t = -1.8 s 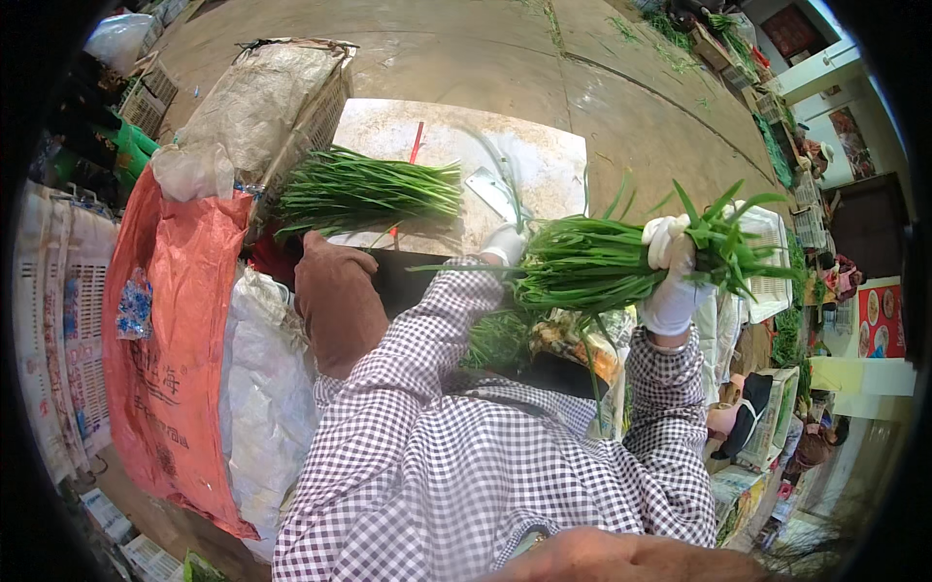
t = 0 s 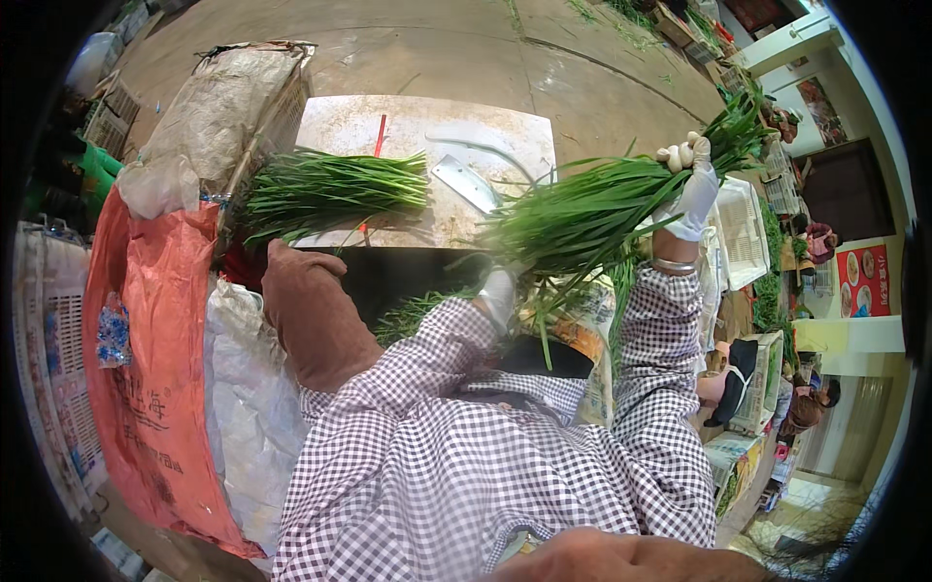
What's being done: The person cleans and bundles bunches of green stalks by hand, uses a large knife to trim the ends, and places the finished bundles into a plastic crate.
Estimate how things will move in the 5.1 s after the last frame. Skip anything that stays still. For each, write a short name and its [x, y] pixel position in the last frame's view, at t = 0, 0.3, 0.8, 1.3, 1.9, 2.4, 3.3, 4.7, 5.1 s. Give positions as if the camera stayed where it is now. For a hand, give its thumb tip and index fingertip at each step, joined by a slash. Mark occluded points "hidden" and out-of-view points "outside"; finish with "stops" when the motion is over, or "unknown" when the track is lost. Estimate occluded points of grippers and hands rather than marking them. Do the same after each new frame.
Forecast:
bunch of green chives: [619, 199] [626, 202] [620, 211] [627, 217] [645, 227] [648, 229] [617, 244] [624, 211] [605, 217]
left hand: [531, 260]/[541, 258] [497, 269]/[502, 270] [503, 249]/[507, 261] [515, 269]/[513, 258] [510, 290]/[504, 267] [488, 287]/[486, 284] [508, 251]/[553, 264] [489, 274]/[497, 265] [522, 245]/[524, 235]
right hand: [709, 146]/[693, 142] [716, 148]/[697, 144] [704, 152]/[686, 150] [692, 162]/[681, 166] [733, 177]/[717, 172] [733, 183]/[718, 178] [688, 192]/[688, 201] [709, 160]/[702, 160] [685, 156]/[675, 156]

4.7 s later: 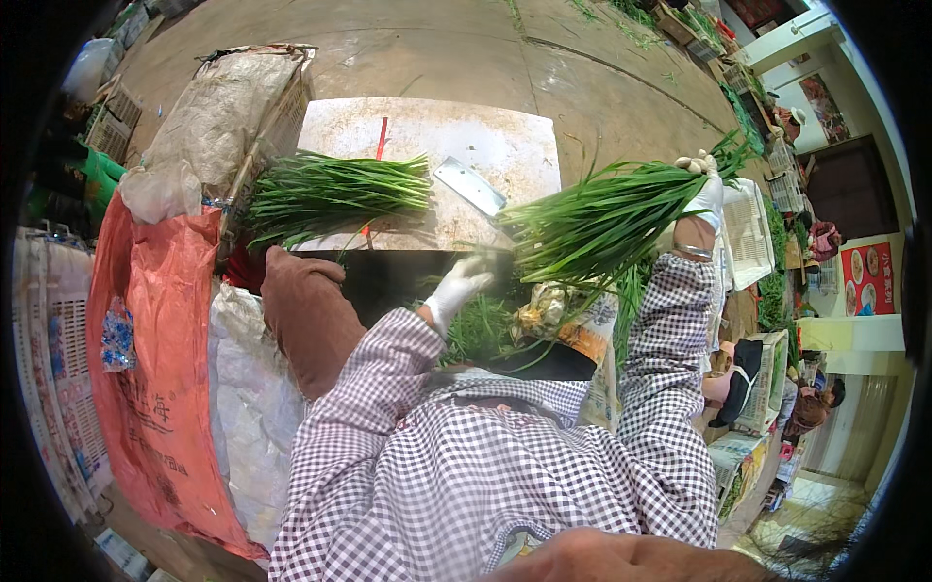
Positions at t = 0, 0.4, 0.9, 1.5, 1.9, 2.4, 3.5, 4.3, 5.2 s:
bunch of green chives: [623, 208] [605, 214] [639, 203] [605, 229] [609, 222] [632, 204] [633, 200] [606, 195] [619, 180]
left hand: [488, 276]/[496, 266] [520, 245]/[523, 235] [466, 279]/[469, 281] [503, 260]/[538, 261] [530, 288]/[539, 280] [469, 319]/[469, 306] [485, 322]/[484, 288] [489, 254]/[501, 256] [505, 279]/[510, 284]
right hand: [709, 154]/[702, 153] [684, 151]/[674, 151] [733, 150]/[724, 146] [686, 175]/[688, 178] [692, 160]/[687, 160] [711, 145]/[703, 145] [719, 149]/[710, 146] [695, 132]/[684, 130] [720, 120]/[709, 117]

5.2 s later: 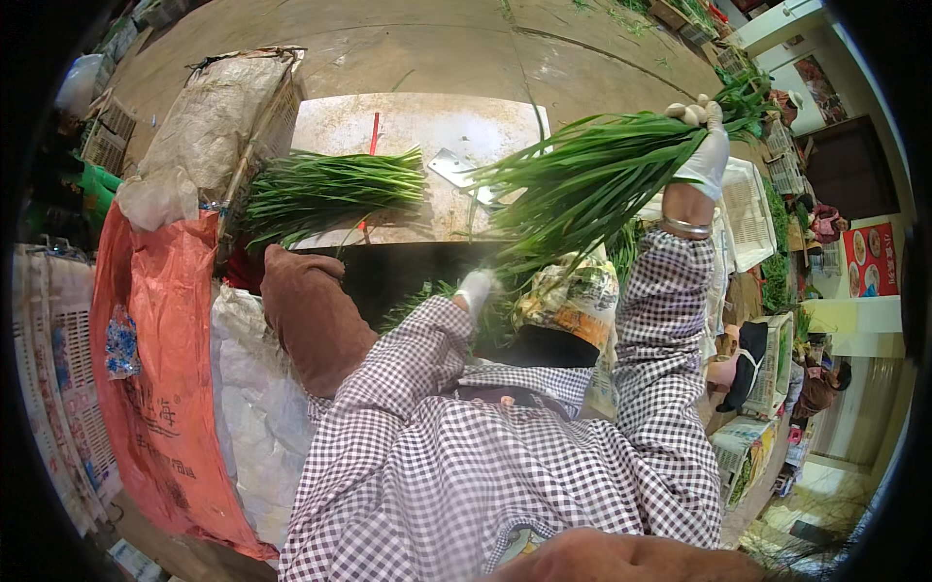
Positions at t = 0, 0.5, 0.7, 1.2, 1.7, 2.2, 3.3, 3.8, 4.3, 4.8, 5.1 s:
bunch of green chives: [615, 164] [611, 174] [605, 176] [614, 176] [608, 166] [612, 162] [668, 234] [655, 250] [658, 273] [651, 286] [648, 297]
left hand: [506, 269]/[511, 274] [513, 269]/[529, 245] [517, 259]/[525, 248] [520, 278]/[528, 265] [548, 302]/[546, 277] [503, 293]/[501, 271] [491, 296]/[491, 287] [524, 241]/[524, 230] [509, 245]/[527, 248] [529, 234]/[549, 242] [515, 218]/[534, 217]
right hand: [713, 102]/[702, 99] [704, 118]/[698, 117] [700, 117]/[693, 116] [706, 111]/[697, 111] [706, 103]/[697, 104] [718, 107]/[708, 102] [778, 169]/[777, 187] [766, 181]/[761, 189] [767, 223]/[757, 232] [758, 235]/[744, 244] [751, 260]/[739, 264]

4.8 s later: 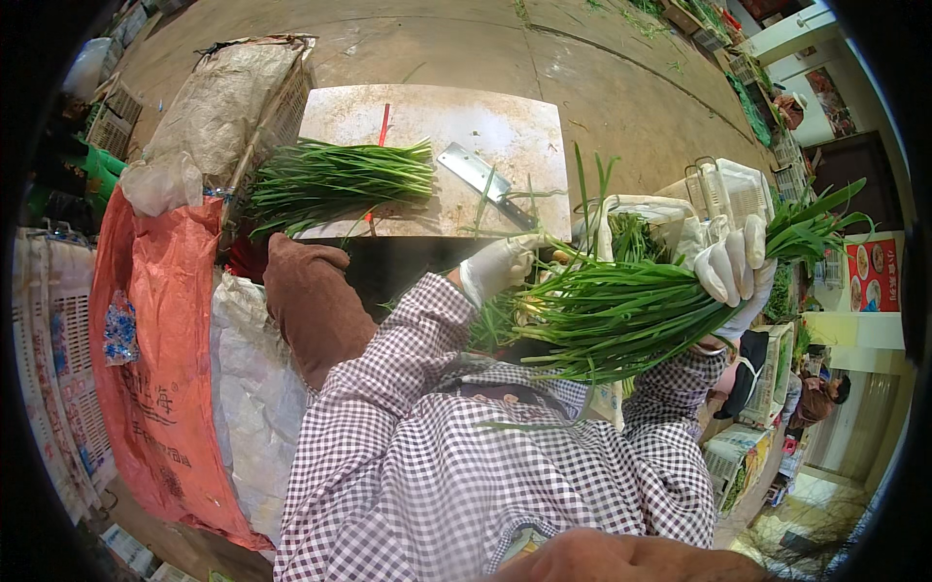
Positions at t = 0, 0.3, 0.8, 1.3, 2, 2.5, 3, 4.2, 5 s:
bunch of green chives: [663, 303] [658, 313] [667, 313] [677, 335] [682, 346] [649, 242] [644, 233] [642, 184] [630, 168]
left hand: [539, 235]/[559, 244] [526, 219]/[545, 217] [498, 207]/[507, 229] [515, 291]/[520, 273] [484, 301]/[492, 280] [534, 277]/[564, 279] [523, 280]/[517, 308] [577, 272]/[575, 261] [584, 243]/[536, 173]
right hand: [775, 259]/[760, 267] [766, 285]/[754, 287] [767, 311]/[757, 304] [784, 374]/[781, 360] [792, 377]/[797, 362] [757, 187]/[753, 191] [738, 175]/[736, 180] [731, 130]/[720, 128] [688, 107]/[674, 106]

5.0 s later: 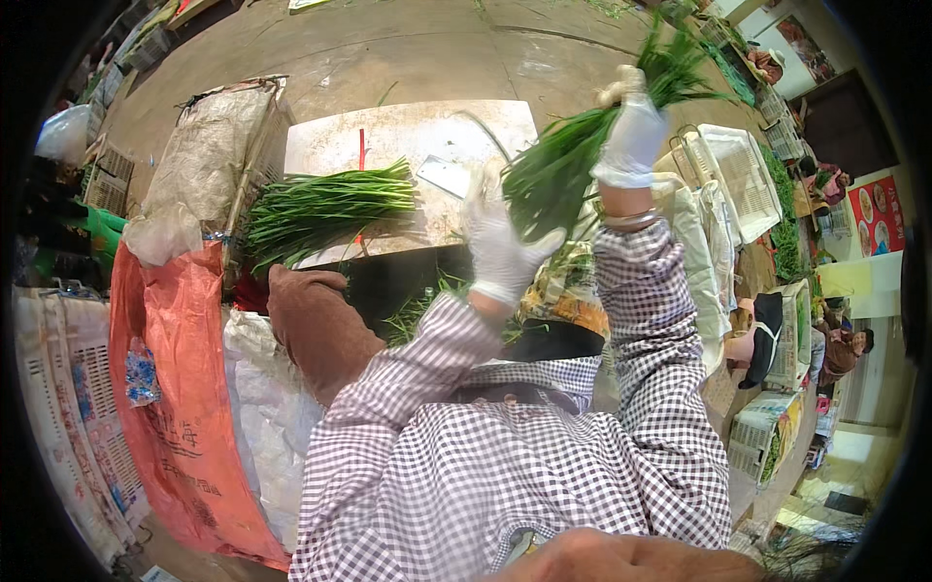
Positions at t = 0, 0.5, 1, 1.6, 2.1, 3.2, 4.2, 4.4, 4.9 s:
bunch of green chives: [582, 145] [368, 183] [287, 288] [283, 307] [282, 313] [286, 314] [288, 336] [288, 335] [276, 343]
left hand: [555, 230]/[492, 171] [370, 157]/[374, 148] [201, 267]/[211, 260] [206, 290]/[216, 286] [205, 308]/[208, 297] [211, 313]/[212, 298] [219, 327]/[226, 310] [217, 325]/[226, 311] [198, 326]/[206, 328]
right hand: [628, 70]/[615, 74] [499, 181]/[500, 130] [401, 284]/[369, 271] [441, 292]/[444, 288] [384, 328]/[368, 296] [390, 267]/[388, 264] [438, 300]/[437, 305] [431, 306]/[441, 301] [403, 297]/[409, 289]

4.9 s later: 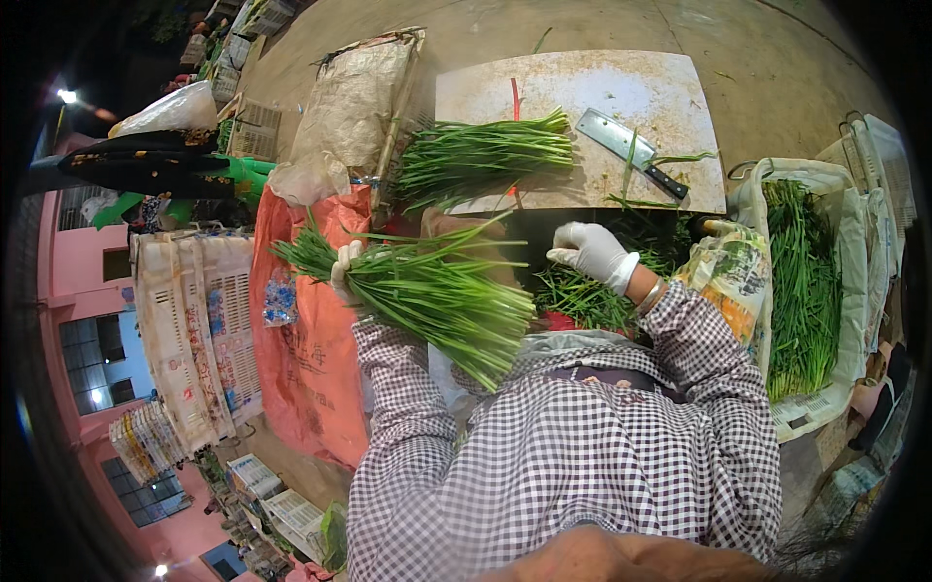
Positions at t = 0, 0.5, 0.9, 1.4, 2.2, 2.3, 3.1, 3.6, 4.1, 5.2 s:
bunch of green chives: [415, 287] [405, 293] [415, 288] [425, 275] [428, 272] [428, 271] [417, 268] [569, 186] [633, 183] [618, 77]
left hand: [337, 265]/[345, 267] [330, 268]/[344, 267] [322, 260]/[334, 260] [345, 249]/[354, 249] [350, 250]/[357, 247] [351, 253]/[358, 249] [351, 219]/[371, 204] [573, 104]/[582, 112] [591, 93]/[567, 68] [643, 158]/[639, 143]
right hand: [550, 258]/[558, 249] [496, 268]/[490, 283] [517, 299]/[492, 294] [549, 241]/[499, 266] [575, 232]/[574, 249] [556, 225]/[555, 233] [486, 270]/[482, 257] [562, 224]/[540, 206] [638, 204]/[615, 195] [609, 126]/[606, 128]

